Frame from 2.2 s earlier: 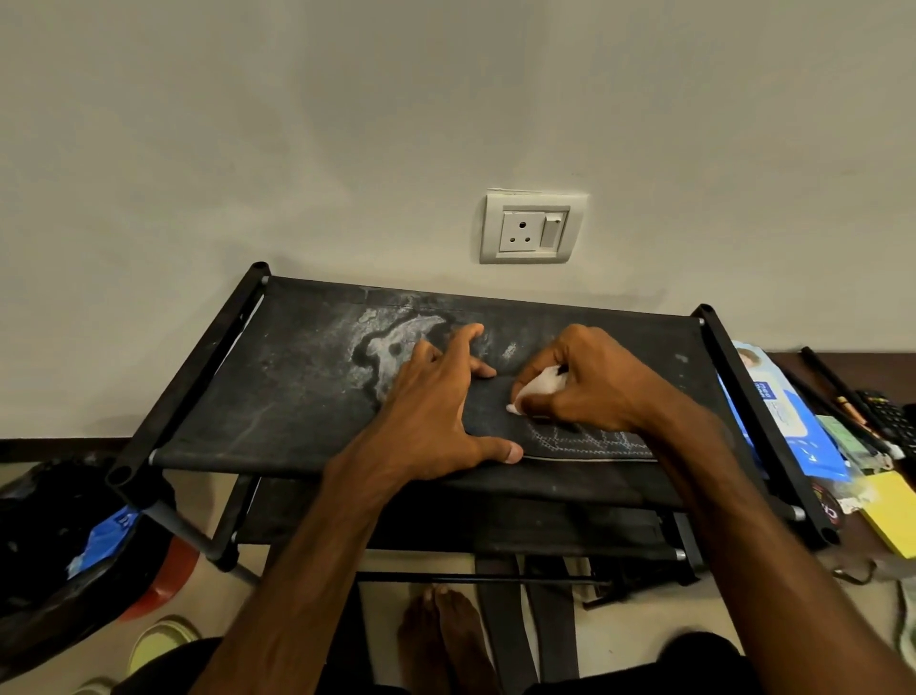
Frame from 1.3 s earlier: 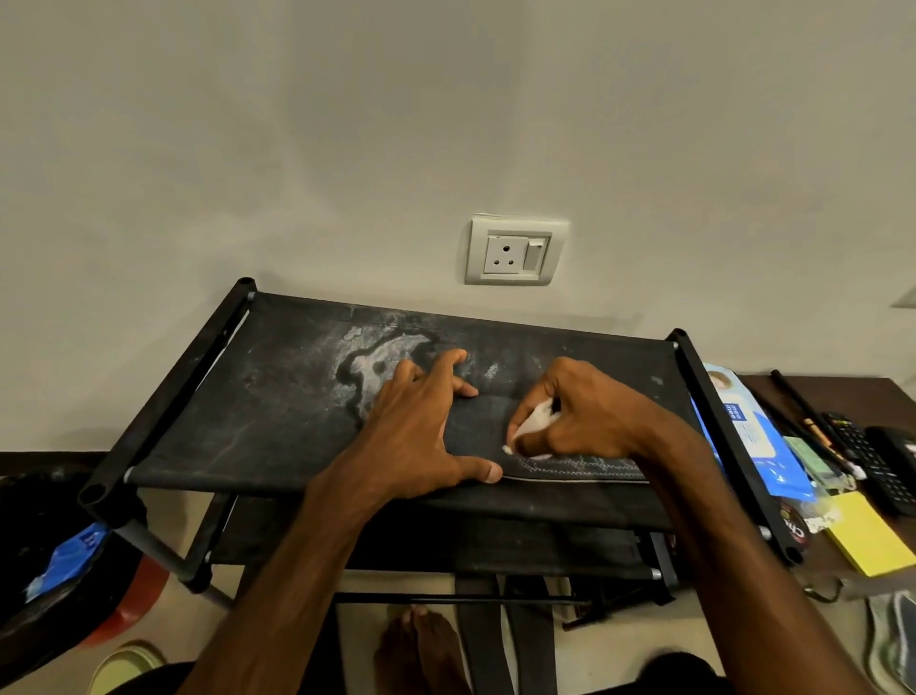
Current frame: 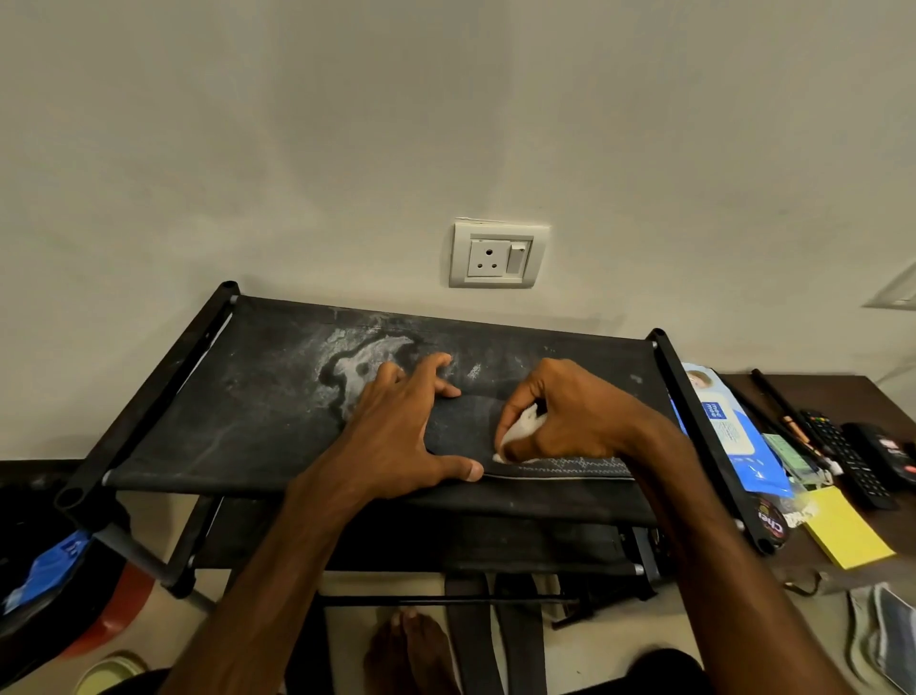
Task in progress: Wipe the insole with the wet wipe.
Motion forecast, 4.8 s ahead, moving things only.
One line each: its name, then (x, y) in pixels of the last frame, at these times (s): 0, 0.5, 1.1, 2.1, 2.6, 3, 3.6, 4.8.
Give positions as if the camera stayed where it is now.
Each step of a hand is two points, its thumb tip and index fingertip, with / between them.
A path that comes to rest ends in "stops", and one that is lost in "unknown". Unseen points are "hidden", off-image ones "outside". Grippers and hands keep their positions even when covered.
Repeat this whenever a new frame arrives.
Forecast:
white wet wipe: (522, 427) (505, 393) (493, 398) (446, 408) (481, 392) (493, 392) (466, 407) (509, 391)
left hand: (483, 471)/(451, 352) (484, 471)/(454, 352) (484, 472)/(450, 348) (478, 475)/(428, 321) (483, 469)/(430, 326) (483, 466)/(430, 326) (485, 469)/(432, 325) (495, 468)/(472, 380)
right hand: (504, 452)/(498, 444) (479, 407)/(481, 402) (471, 413)/(463, 410) (428, 420)/(434, 434) (453, 408)/(451, 401) (465, 409)/(464, 400) (444, 425)/(435, 415) (484, 400)/(481, 397)

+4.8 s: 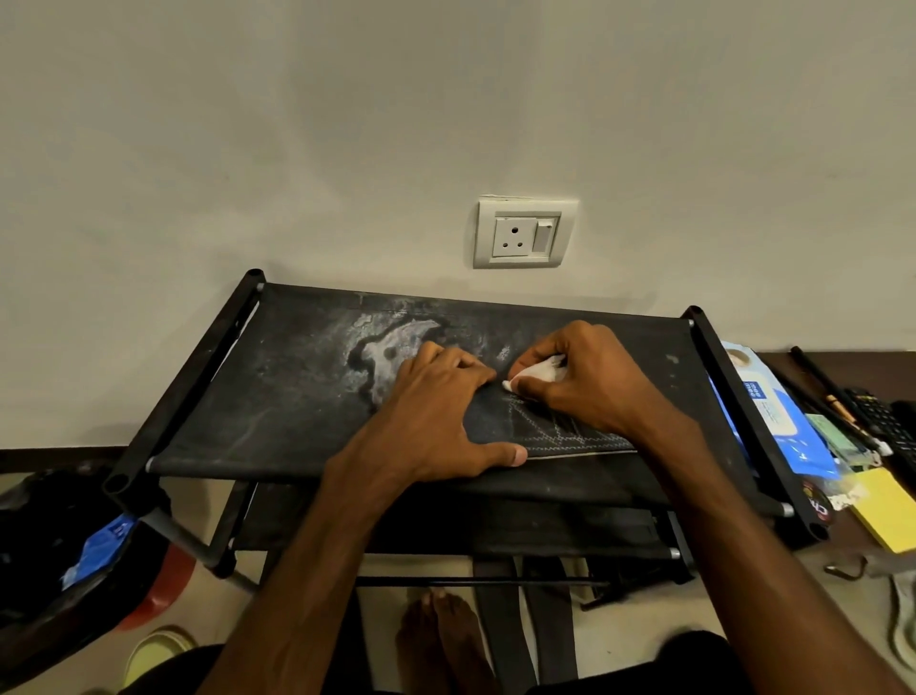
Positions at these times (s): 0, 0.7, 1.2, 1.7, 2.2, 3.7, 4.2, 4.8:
white wet wipe: (540, 373) (530, 373) (525, 368) (521, 370) (520, 388) (534, 422) (536, 412) (527, 400)
dark gray insole: (541, 420) (532, 420) (531, 421) (528, 421) (527, 420) (515, 421) stops
left hand: (528, 451)/(502, 362) (517, 452)/(499, 368) (517, 458)/(500, 375) (514, 457)/(485, 342) (513, 458)/(487, 350) (498, 454)/(489, 364) stops
right hand: (514, 382)/(511, 379) (516, 384)/(503, 379) (507, 384)/(498, 376) (502, 381)/(493, 373) (504, 405)/(488, 401) (513, 450)/(505, 441) (517, 438)/(510, 433) (503, 428)/(502, 417)

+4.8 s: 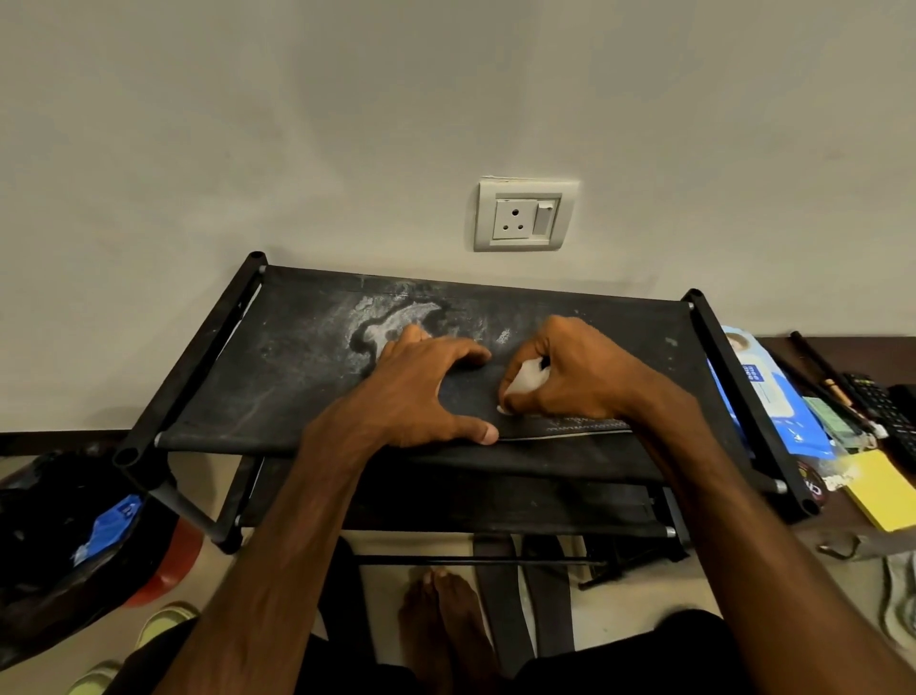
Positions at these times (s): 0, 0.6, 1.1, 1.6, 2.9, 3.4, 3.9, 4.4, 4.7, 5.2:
white wet wipe: (527, 380) (565, 337) (539, 367) (547, 375) (544, 369) (545, 387) (561, 399) (561, 396) (565, 400) (586, 365)
left hand: (498, 433)/(489, 347) (520, 430)/(506, 340) (527, 432)/(513, 349) (527, 434)/(515, 352) (530, 431)/(513, 351) (528, 434)/(512, 351) (528, 433)/(513, 353) (526, 431)/(512, 352) (528, 432)/(513, 352) (540, 435)/(504, 348)
right hand: (503, 407)/(502, 396) (546, 345)/(539, 333) (526, 385)/(513, 380) (529, 395)/(521, 389) (526, 392)/(517, 381) (533, 412)/(519, 405) (555, 427)/(543, 421) (544, 426)/(540, 418) (551, 427)/(550, 419) (561, 367)/(558, 363)

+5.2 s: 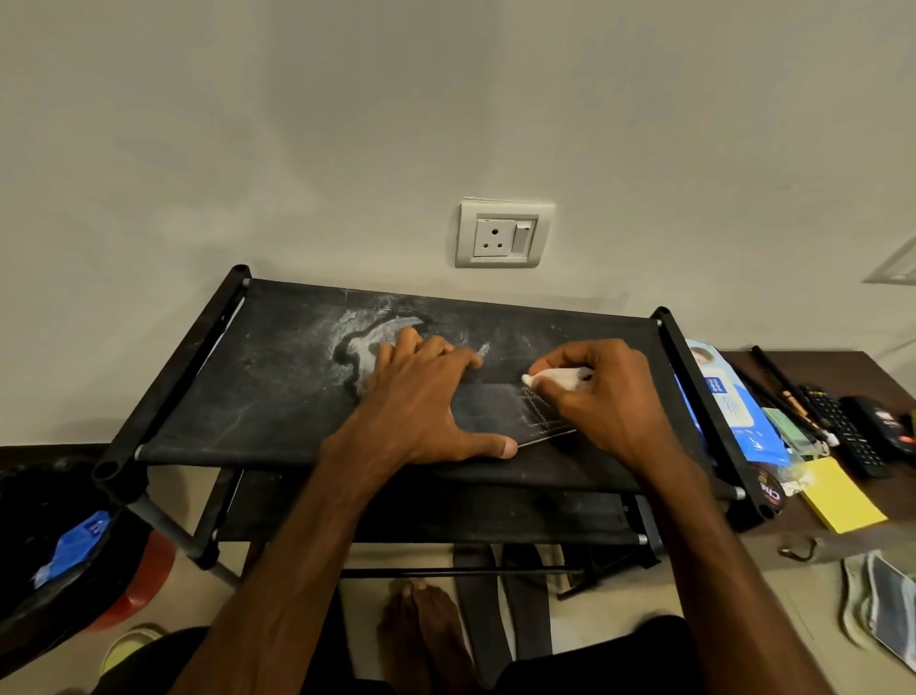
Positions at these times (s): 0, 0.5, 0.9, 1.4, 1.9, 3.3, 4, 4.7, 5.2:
white wet wipe: (561, 378) (565, 376) (538, 385) (540, 385) (508, 391) (585, 383) (544, 394) (527, 412) (553, 400)
dark gray insole: (507, 416) (497, 420) (491, 421) (488, 422) (483, 420) (506, 417) (497, 420) stops
left hand: (518, 445)/(484, 362) (523, 444)/(495, 372) stops
right hand: (538, 380)/(534, 377) (552, 376)/(543, 373) (529, 390)/(516, 387) (528, 390)/(517, 386) (498, 395)/(483, 388) (565, 385)/(557, 383) (521, 401)/(515, 397) (514, 426)/(497, 424) (531, 410)/(523, 408)

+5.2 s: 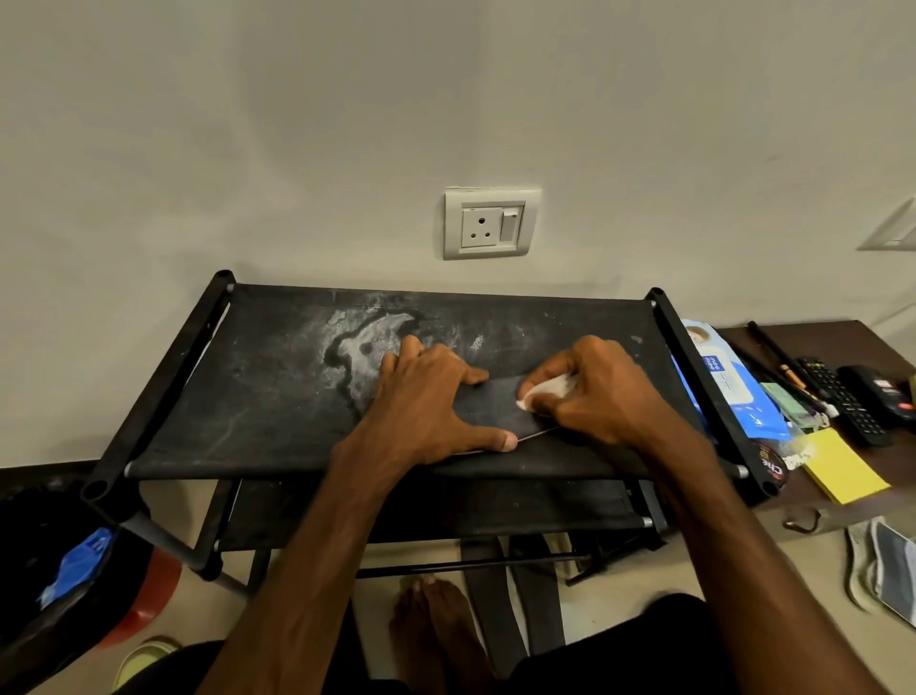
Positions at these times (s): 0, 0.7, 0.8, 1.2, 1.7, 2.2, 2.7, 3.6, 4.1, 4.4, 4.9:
white wet wipe: (550, 390) (556, 407) (575, 399) (583, 395) (584, 393) (567, 390) (560, 389) (542, 384) (552, 390) (560, 389) (561, 386)
left hand: (518, 442)/(487, 367) (517, 436)/(486, 366) (519, 438)/(487, 367) (518, 437)/(486, 366) (514, 436)/(485, 368) (489, 440)/(461, 365) (518, 430)/(494, 363) stops
right hand: (527, 402)/(519, 400) (531, 423)/(522, 414) (545, 415)/(543, 409) (552, 415)/(557, 407) (556, 411)/(563, 407) (542, 400)/(544, 404) (534, 397)/(534, 398) (520, 394)/(517, 391) (527, 405)/(525, 398) (535, 405)/(531, 399) (537, 400)/(536, 394)

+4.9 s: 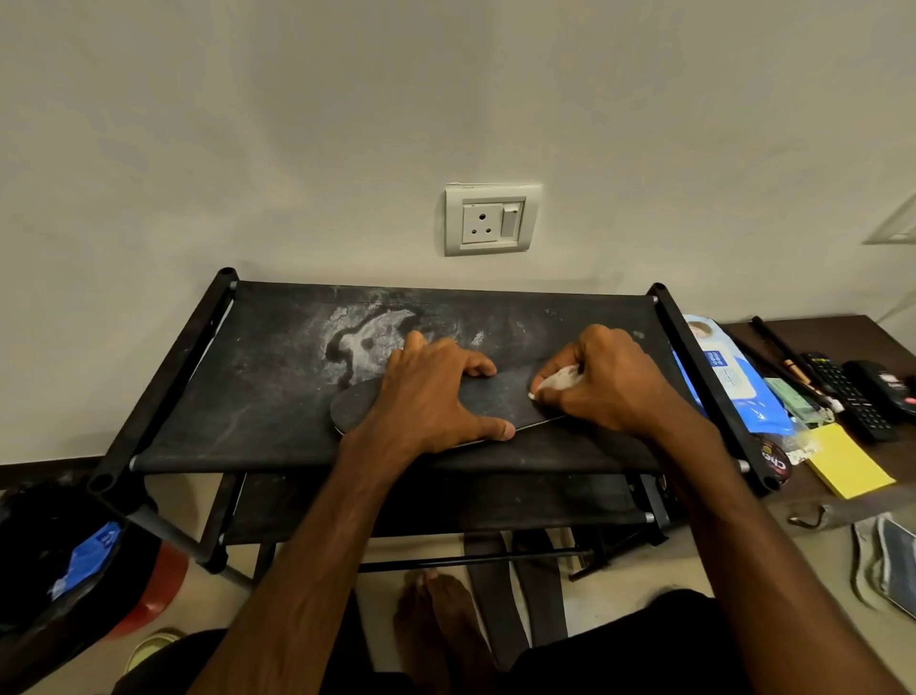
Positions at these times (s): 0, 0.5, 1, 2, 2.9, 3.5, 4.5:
white wet wipe: (561, 380) (532, 390) (537, 394) (510, 384) (578, 347) (570, 361) (570, 355)
right hand: (537, 394)/(536, 388) (507, 406)/(501, 394) (517, 407)/(505, 402) (493, 400)/(484, 391) (552, 346)/(551, 344) (548, 362)/(542, 361) (551, 356)/(541, 354)

